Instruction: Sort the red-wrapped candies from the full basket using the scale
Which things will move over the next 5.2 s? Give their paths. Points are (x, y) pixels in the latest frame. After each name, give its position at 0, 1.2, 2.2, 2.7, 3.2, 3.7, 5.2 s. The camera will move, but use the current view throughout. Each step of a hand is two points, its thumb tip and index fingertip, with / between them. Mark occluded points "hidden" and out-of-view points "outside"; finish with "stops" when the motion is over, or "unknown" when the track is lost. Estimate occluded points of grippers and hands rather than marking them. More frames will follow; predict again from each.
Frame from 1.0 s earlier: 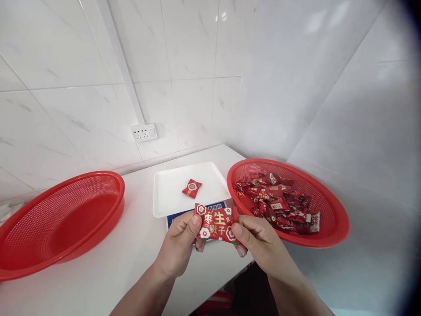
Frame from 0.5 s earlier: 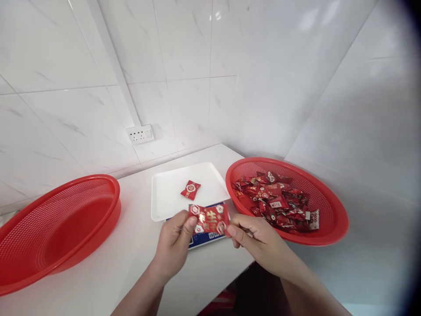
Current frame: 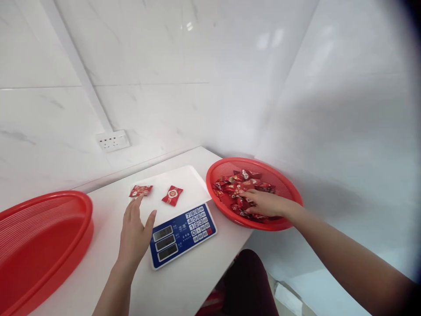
small dark red candy with checkered edges: hidden hidden (184, 214) (171, 220) (180, 224) (181, 242) (189, 188)
small orange-red candy with yellow lettering: hidden hidden (210, 222) (201, 224) (202, 231) (198, 223) (188, 223)
left hand: (154, 209)/(142, 193) (164, 211)/(166, 205) (178, 220)/(187, 208) (165, 226)/(172, 221) (165, 227)/(179, 225) (168, 240)/(178, 239) (173, 217)/(175, 208)

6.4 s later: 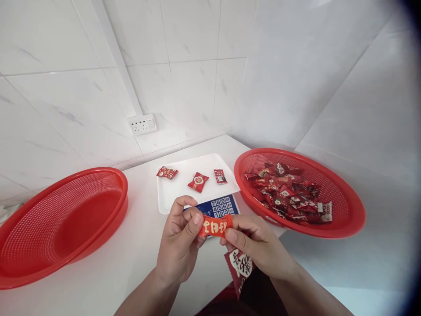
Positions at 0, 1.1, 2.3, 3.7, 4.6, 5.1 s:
small orange-red candy with yellow lettering: (215, 226) (215, 189) stops
maroon candy packet with white calligraphy label: (241, 265) (218, 215) (228, 217) (226, 224) (184, 193) (189, 192)
left hand: (200, 213)/(195, 207) (211, 210)/(211, 210) (215, 220)/(215, 193) (205, 224)/(197, 188) (178, 187)/(170, 178) (198, 176)/(189, 164)
right hand: (225, 231)/(225, 251) (228, 199)/(215, 193) (235, 217)/(231, 231) (235, 236)/(224, 242) (224, 239)/(221, 245) (226, 244)/(220, 246)

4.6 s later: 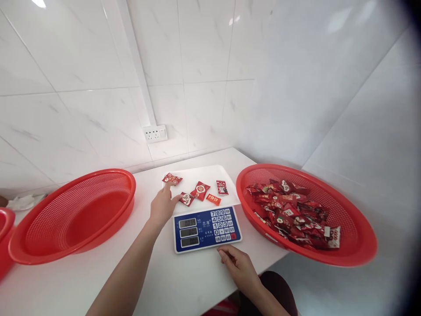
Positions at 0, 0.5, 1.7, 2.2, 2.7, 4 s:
red candy packet with gold characters and white flowers: (172, 179) hidden (198, 177) stops
maroon candy packet with white calligraphy label: (186, 199) (191, 199) (196, 199) (193, 199) (193, 199) (191, 195)
left hand: (180, 193)/(175, 184) (201, 185)/(193, 172) (203, 201)/(202, 182) (148, 199)/(142, 183) (154, 208)/(154, 192) (189, 200)/(193, 198)
right hand: (220, 250)/(217, 256) (222, 255)/(217, 257) (223, 258)/(217, 261) stops

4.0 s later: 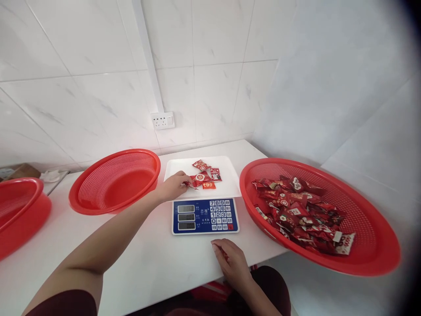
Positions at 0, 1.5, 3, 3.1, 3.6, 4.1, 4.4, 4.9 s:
maroon candy packet with white calligraphy label: (191, 183) (141, 175) stops
small orange-red candy with yellow lettering: hidden hidden hidden hidden hidden hidden (224, 227) (204, 212)
left hand: (188, 186)/(193, 186) (179, 172)/(190, 162) (158, 169)/(158, 169) (172, 172)/(171, 170) (205, 175)/(212, 174) (143, 190)/(146, 178) (188, 204)/(191, 193) (199, 203)/(197, 208)
right hand: (216, 245)/(210, 244) (215, 246)/(209, 245) (215, 246)/(209, 247) (215, 246)/(209, 247) (217, 246)/(211, 245) (215, 247)/(210, 245) (221, 235)/(227, 224) (207, 210)/(210, 194)

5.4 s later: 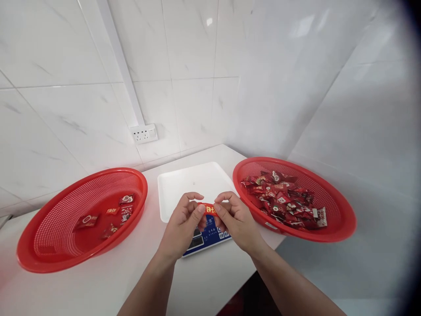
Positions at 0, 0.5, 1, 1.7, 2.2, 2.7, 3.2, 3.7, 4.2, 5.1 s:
small orange-red candy with yellow lettering: (209, 210) (203, 194) (206, 192) stops
bright red candy packet with black characters: hidden hidden hidden hidden hidden hidden hidden hidden (258, 173) (240, 233)
left hand: (201, 202)/(200, 199) (189, 193)/(182, 184) (196, 194)/(189, 188) (195, 195)/(189, 188) (196, 197)/(190, 189) (197, 197)/(192, 189) (199, 200)/(191, 192) (199, 201)/(192, 192) (221, 218)/(219, 205) (198, 207)/(197, 209)
right hand: (214, 203)/(216, 205) (201, 199)/(199, 191) (278, 185)/(277, 175) (293, 218)/(277, 195) (286, 194)/(278, 180) unknown

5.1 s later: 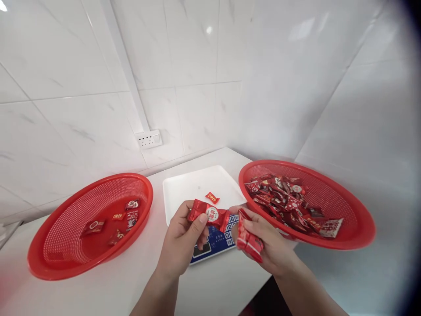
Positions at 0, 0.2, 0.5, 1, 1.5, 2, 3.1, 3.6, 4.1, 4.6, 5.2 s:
red candy packet with white circle: (210, 215) (217, 224) (226, 235) (227, 225) (219, 224) (221, 232) (182, 189) stops
bright red candy packet with black characters: (250, 241) (242, 257) (260, 270) (258, 257) (250, 246) (252, 264) (228, 224) (236, 219) (234, 232) (228, 248) (220, 248)
left hand: (206, 213)/(205, 215) (209, 220)/(207, 220) (209, 227)/(214, 245) (206, 234)/(215, 218) (211, 225)/(206, 215) (204, 223)/(204, 213) (221, 219)/(216, 203) (214, 219)/(211, 200) (229, 236)/(218, 201) (218, 221)/(218, 210) (210, 212)/(211, 201)
right hand: (241, 217)/(230, 213) (231, 233)/(229, 236) (245, 241)/(245, 248) (243, 231)/(247, 241) (239, 230)/(238, 228) (237, 240)/(239, 248) (235, 221)/(232, 236) (239, 223)/(232, 234) (260, 218)/(237, 208) (227, 249)/(236, 262) (219, 256)/(221, 269)

